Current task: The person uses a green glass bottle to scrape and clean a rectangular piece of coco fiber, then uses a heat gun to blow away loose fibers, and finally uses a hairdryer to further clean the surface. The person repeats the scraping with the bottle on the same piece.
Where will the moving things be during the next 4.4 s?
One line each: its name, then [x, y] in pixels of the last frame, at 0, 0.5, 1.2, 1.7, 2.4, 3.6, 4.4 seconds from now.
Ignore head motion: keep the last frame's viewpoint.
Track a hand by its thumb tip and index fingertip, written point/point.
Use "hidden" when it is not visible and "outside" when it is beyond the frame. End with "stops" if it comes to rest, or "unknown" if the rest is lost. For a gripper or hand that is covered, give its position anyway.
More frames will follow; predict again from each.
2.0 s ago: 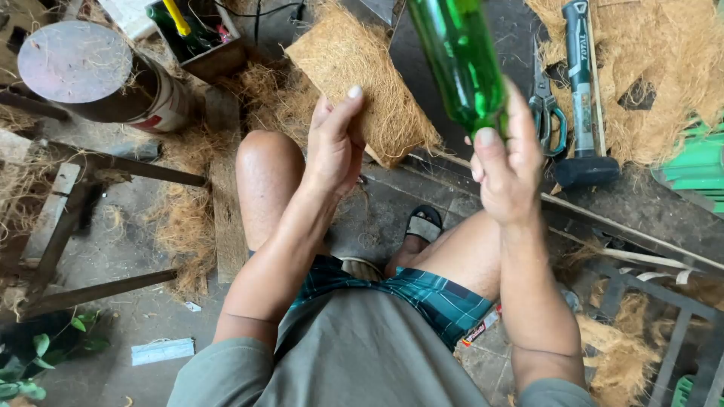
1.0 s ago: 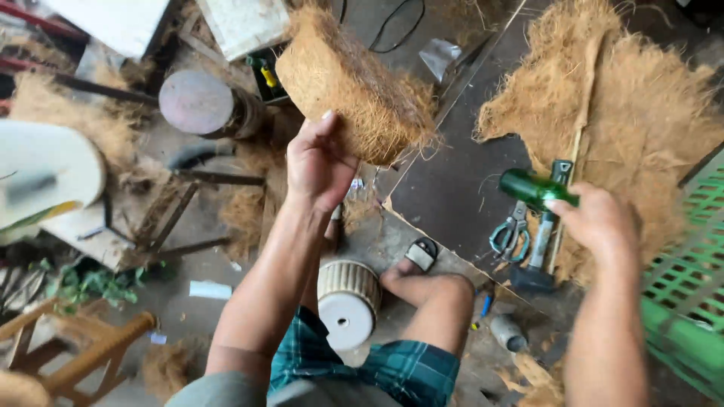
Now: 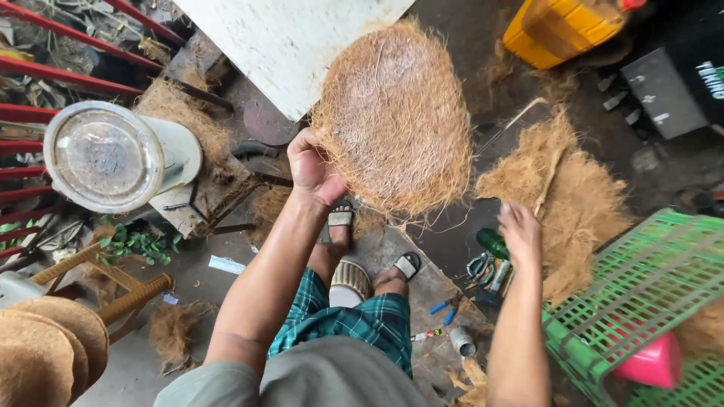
oval molded coco fiber shell: [396, 119] [357, 92] outside outside outside outside outside
left hand: [327, 132]/[335, 122] [266, 95]/[268, 96] outside outside outside outside outside
right hand: [507, 206]/[511, 201] [444, 91]/[443, 63] outside outside unknown

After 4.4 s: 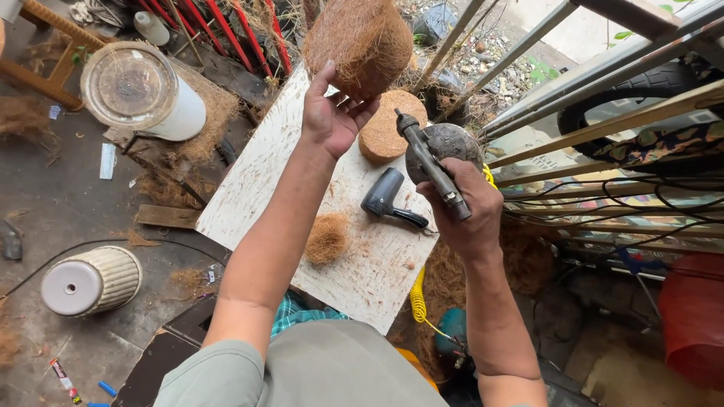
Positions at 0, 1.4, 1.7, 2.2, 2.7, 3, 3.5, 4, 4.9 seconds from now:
oval molded coco fiber shell: [359, 45] [357, 72] [352, 75] [354, 110] [341, 101] [347, 97] [350, 78] [347, 69] [325, 87]
metal spray gun with canister: [437, 156] [464, 109] [469, 113] [437, 147] [432, 167] [434, 165] [441, 143] [459, 130] [434, 139]
left hand: [332, 66]/[351, 79] [308, 91]/[336, 92] [309, 107]/[327, 86] [322, 103]/[329, 102] [345, 101]/[326, 100] [368, 102]/[343, 97] [368, 123]/[368, 117] [333, 103]/[345, 106] [334, 96]/[327, 74]
right hand: [422, 187]/[437, 166] [470, 120]/[478, 117] [478, 112]/[481, 110] [435, 151]/[440, 140] [431, 181]/[436, 165] [433, 173]/[439, 154] [436, 153]/[443, 152] [464, 137]/[471, 139] [432, 146]/[435, 128]

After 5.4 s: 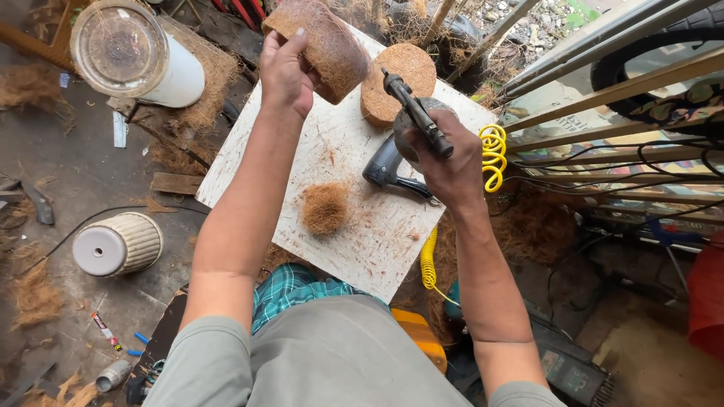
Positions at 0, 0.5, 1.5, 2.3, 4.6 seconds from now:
oval molded coco fiber shell: [319, 47] [320, 42] [308, 20] [310, 30] [352, 135]
metal spray gun with canister: [421, 122] [442, 122] [467, 120] [471, 123] hidden
left hand: [307, 34]/[284, 25] [270, 54]/[271, 46] [290, 79]/[291, 75] [263, 57]/[279, 71] [311, 135]/[328, 126]
right hand: [408, 134]/[416, 118] [430, 132]/[437, 114] [466, 128]/[471, 131] [462, 129]/[469, 118] unknown

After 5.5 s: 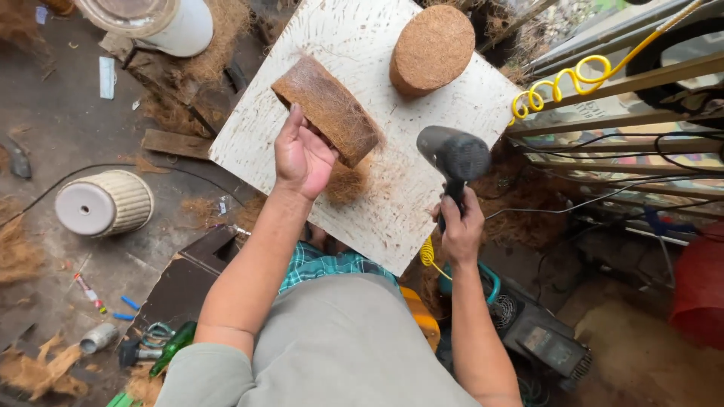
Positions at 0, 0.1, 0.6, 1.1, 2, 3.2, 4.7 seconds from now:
oval molded coco fiber shell: [326, 111] [324, 124] [312, 158] [334, 183] [343, 201] [352, 204] [339, 208]
black hair dryer: [455, 156] [445, 176] [346, 257] [405, 304] [432, 319] [446, 329] [395, 263]
left hand: [295, 105]/[321, 101] [294, 110]/[322, 104] [297, 152]/[317, 140] [315, 189]/[317, 169] [320, 209]/[323, 181] [334, 212]/[328, 187] [305, 198]/[328, 173]
right hand: [444, 199]/[442, 189] [443, 214]/[436, 202] [389, 260]/[385, 245] [427, 282]/[417, 274] [446, 291]/[433, 276] [453, 294]/[440, 284] [411, 247]/[400, 238]

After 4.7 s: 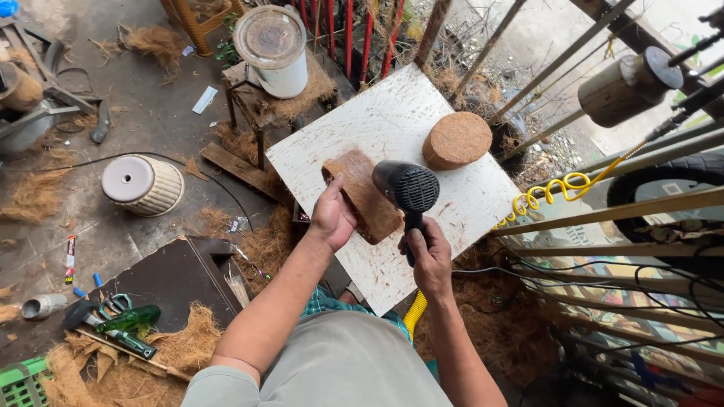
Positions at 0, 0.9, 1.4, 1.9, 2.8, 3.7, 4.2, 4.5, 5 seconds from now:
oval molded coco fiber shell: [362, 197] [335, 177] [336, 176] [333, 165] [335, 166] [334, 163] [334, 161] [334, 157] [354, 182]
black hair dryer: [407, 188] [400, 185] [406, 184] [406, 186] [409, 179] [415, 178] [413, 184] [419, 179] [429, 176]
left hand: [342, 173]/[363, 170] [318, 160]/[319, 165] [316, 150]/[329, 152] [309, 147]/[322, 147] [314, 139]/[315, 146] [311, 134]/[320, 144] [313, 152]/[341, 154] [356, 180]/[349, 190] [361, 210]/[367, 192]
right hand: [412, 230]/[405, 225] [409, 226]/[400, 219] [414, 228]/[404, 222] [418, 228]/[405, 217] [417, 224]/[405, 213] [422, 226]/[409, 214] [424, 231]/[409, 218] [429, 227]/[413, 216] [438, 223]/[421, 215]

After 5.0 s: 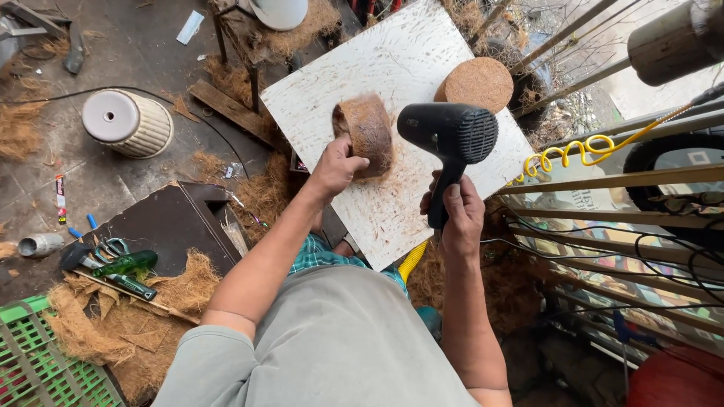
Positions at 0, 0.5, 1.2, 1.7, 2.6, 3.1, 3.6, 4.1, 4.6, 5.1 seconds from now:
oval molded coco fiber shell: [363, 135] [359, 118] [357, 110] [363, 113] [361, 109] [339, 113] [348, 113] [344, 100] [313, 98] [306, 89]
black hair dryer: [449, 133] [442, 140] [450, 129] [480, 94] [470, 88] [442, 160] [437, 154] [427, 139] [392, 130] [389, 118]
left hand: [369, 167]/[377, 146] [365, 157]/[372, 137] [364, 161]/[373, 146] [372, 164]/[377, 162] [368, 158]/[374, 154] [338, 95]/[333, 89] [324, 86]/[328, 91] [304, 68]/[341, 67] [278, 65]/[315, 65] [268, 60]/[303, 58]
right hand: [454, 187]/[436, 176] [450, 193]/[432, 182] [444, 190]/[433, 173] [418, 166]/[447, 135] [430, 171]/[447, 142] [427, 222]/[442, 194] [419, 213]/[429, 190] [404, 197]/[416, 177] [370, 189]/[383, 168] [365, 181]/[379, 158]

